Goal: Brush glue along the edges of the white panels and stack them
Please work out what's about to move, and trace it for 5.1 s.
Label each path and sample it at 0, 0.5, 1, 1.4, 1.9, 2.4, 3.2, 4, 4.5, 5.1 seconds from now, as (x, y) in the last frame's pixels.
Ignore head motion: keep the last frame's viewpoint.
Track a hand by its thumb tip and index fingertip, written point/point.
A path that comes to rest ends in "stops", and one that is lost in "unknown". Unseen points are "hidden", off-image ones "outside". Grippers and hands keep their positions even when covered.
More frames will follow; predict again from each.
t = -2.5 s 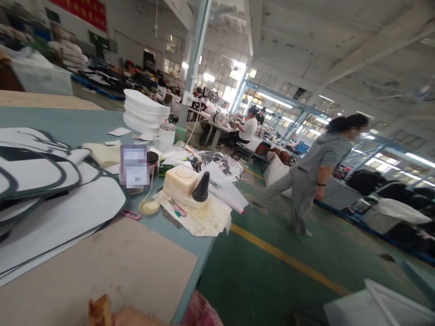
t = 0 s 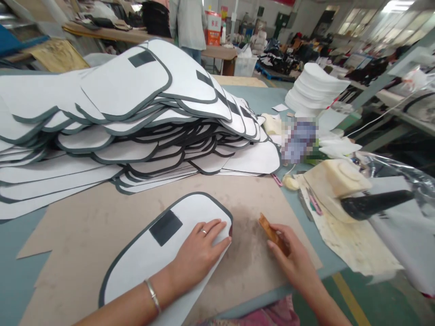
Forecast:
wooden edge tool with grey tape: (277, 240) (305, 185) (267, 254) (267, 268) (274, 263) (274, 244) (256, 222) (270, 255) (270, 266) (266, 256)
white panel with brown leather back: (167, 258) (169, 253) (180, 259) (176, 265) (174, 266) (175, 265) (176, 265) (176, 257) (171, 255) (168, 259)
left hand: (222, 247)/(230, 240) (217, 244)/(230, 237) (230, 248)/(237, 229) (228, 259)/(237, 241) (225, 265)/(236, 249) (223, 258)/(231, 243) (219, 246)/(223, 231) (222, 258)/(231, 240) (216, 239)/(219, 224) (220, 260)/(224, 254)
right hand: (274, 238)/(273, 225) (307, 185)/(298, 185) (263, 257)/(251, 239) (260, 269)/(244, 246) (262, 265)/(243, 246) (264, 251)/(242, 240) (243, 228)/(229, 219) (257, 255)/(240, 239) (258, 265)/(245, 246) (255, 263)/(236, 248)

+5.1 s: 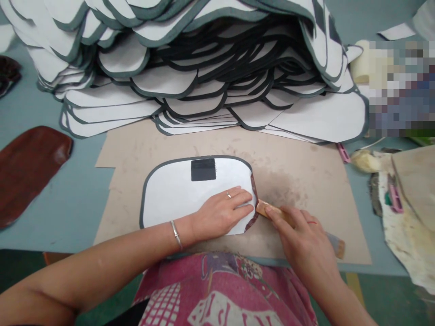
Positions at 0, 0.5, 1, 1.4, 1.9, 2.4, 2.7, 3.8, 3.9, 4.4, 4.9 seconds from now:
wooden edge tool with grey tape: (300, 227) (290, 189) (317, 204) (304, 222) (302, 240) (309, 229) (303, 198) (292, 202) (289, 194) (269, 169) (291, 223)
white panel with brown leather back: (198, 198) (200, 195) (208, 187) (207, 194) (206, 196) (205, 197) (204, 197) (211, 196) (211, 196) (211, 200) (212, 209)
left hand: (248, 215)/(252, 211) (249, 205)/(254, 202) (256, 192)/(264, 188) (248, 224)/(257, 229) (251, 214)/(260, 207) (246, 215)/(257, 206) (244, 214)/(256, 207) (235, 209)/(245, 206) (235, 209)/(245, 205) (233, 191)/(239, 180) (246, 200)/(252, 177)
right hand: (283, 228)/(266, 210) (274, 184)/(265, 169) (307, 184)/(295, 206) (286, 216)/(294, 198) (278, 231)/(271, 212) (284, 224)/(269, 206) (285, 205)/(266, 195) (271, 204)/(258, 192) (267, 197)/(254, 186) (249, 172)/(239, 165) (268, 215)/(260, 199)

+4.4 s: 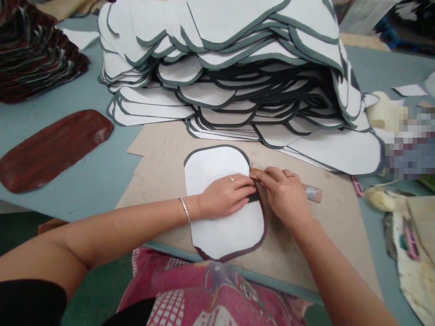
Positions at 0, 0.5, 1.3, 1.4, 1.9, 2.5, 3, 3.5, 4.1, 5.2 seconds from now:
wooden edge tool with grey tape: (285, 184) (302, 242) (306, 231) (306, 222) (302, 248) (302, 261) (299, 264) (293, 230) (301, 277) (306, 206)
white panel with brown leather back: (224, 203) (223, 212) (217, 212) (217, 210) (206, 212) (200, 218) (197, 222) (197, 223) (210, 217) (207, 215)
left hand: (248, 198)/(254, 189) (258, 210)/(267, 189) (251, 211)/(266, 200) (250, 211)/(266, 201) (244, 224)/(260, 218) (237, 244)/(252, 236) (239, 238)/(248, 233) (238, 230)/(246, 227) (248, 229)/(258, 225) (248, 229)/(262, 225)
right hand: (265, 183)/(255, 175) (278, 230)/(272, 212) (283, 217)/(275, 201) (284, 214)/(276, 199) (281, 239)/(271, 219) (279, 259)/(267, 236) (277, 257)/(264, 237) (270, 225)/(259, 210) (280, 257)/(272, 236) (277, 215)/(269, 205)

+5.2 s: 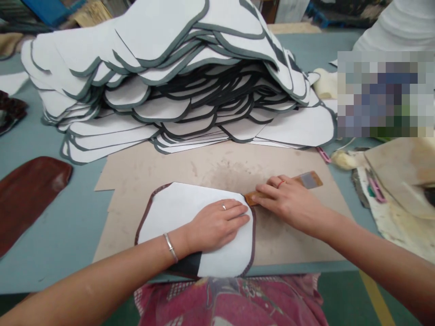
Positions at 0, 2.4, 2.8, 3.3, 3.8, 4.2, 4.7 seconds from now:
wooden edge tool with grey tape: (284, 189) (272, 189) (276, 187) (275, 184) (256, 209) (301, 232) (295, 246)
white panel with brown leather back: (196, 230) (80, 173) stops
white panel with brown leather back: (162, 27) (146, 15) (129, 9) (159, 107) (188, 205) (206, 213) (208, 222)
left hand: (239, 229)/(251, 221) (167, 51)/(165, 44) (154, 37)/(155, 32) unknown
right hand: (262, 207)/(253, 199) (263, 184)/(258, 177) (262, 183)/(259, 177) (262, 182)/(261, 177) (242, 196)/(237, 209) (290, 198)/(273, 199) (273, 235)/(266, 211)

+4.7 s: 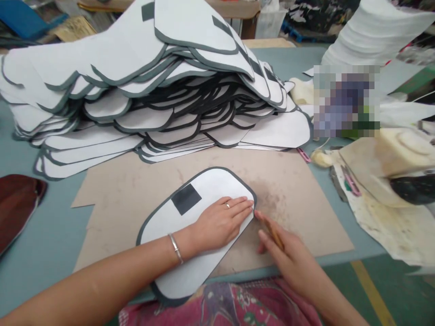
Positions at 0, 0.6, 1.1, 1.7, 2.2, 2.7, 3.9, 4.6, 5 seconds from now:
wooden edge tool with grey tape: (282, 246) (312, 226) (344, 157) (294, 256) (289, 254) (302, 233) (284, 215) (295, 249) (294, 241)
white panel with brown leather back: (196, 231) (186, 230) (187, 230) (197, 232) (192, 237) (194, 236) (193, 225) (196, 221) (196, 221)
left hand: (241, 224)/(255, 211) (237, 227)/(249, 221) (230, 224)/(246, 216) (243, 230)/(255, 217) (238, 249)/(253, 231) (238, 242)/(252, 229) (232, 222)/(243, 217) (235, 238)/(248, 231) (234, 245)/(247, 236)
right hand: (261, 237)/(254, 214) (302, 218)/(301, 202) (337, 156)/(328, 157) (282, 248)/(265, 225) (284, 255)/(263, 229) (287, 238)/(263, 221) (267, 216)/(249, 203) (282, 246)/(260, 225) (281, 247)/(259, 228)

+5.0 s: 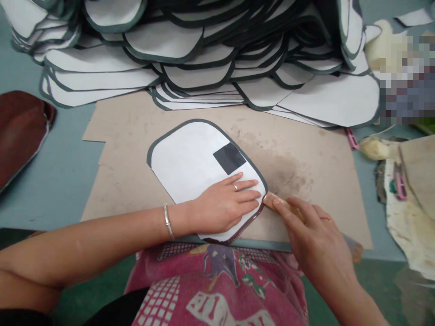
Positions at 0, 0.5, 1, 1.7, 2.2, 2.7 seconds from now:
wooden edge tool with grey tape: (313, 226) (311, 223) (299, 195) (260, 137) (293, 231) (304, 197)
white panel with brown leather back: (207, 181) (208, 181) (206, 183) (206, 184) (211, 197) (213, 194)
left hand: (243, 214)/(259, 209) (241, 219)/(255, 212) (235, 193)/(245, 187) (234, 189)/(242, 183) (250, 186)/(257, 164) (253, 190)/(262, 167)
right hand: (293, 227)/(274, 204) (292, 222)/(270, 202) (284, 198)/(263, 184) (240, 141)/(226, 136) (276, 217)/(264, 194) (282, 189)/(271, 171)

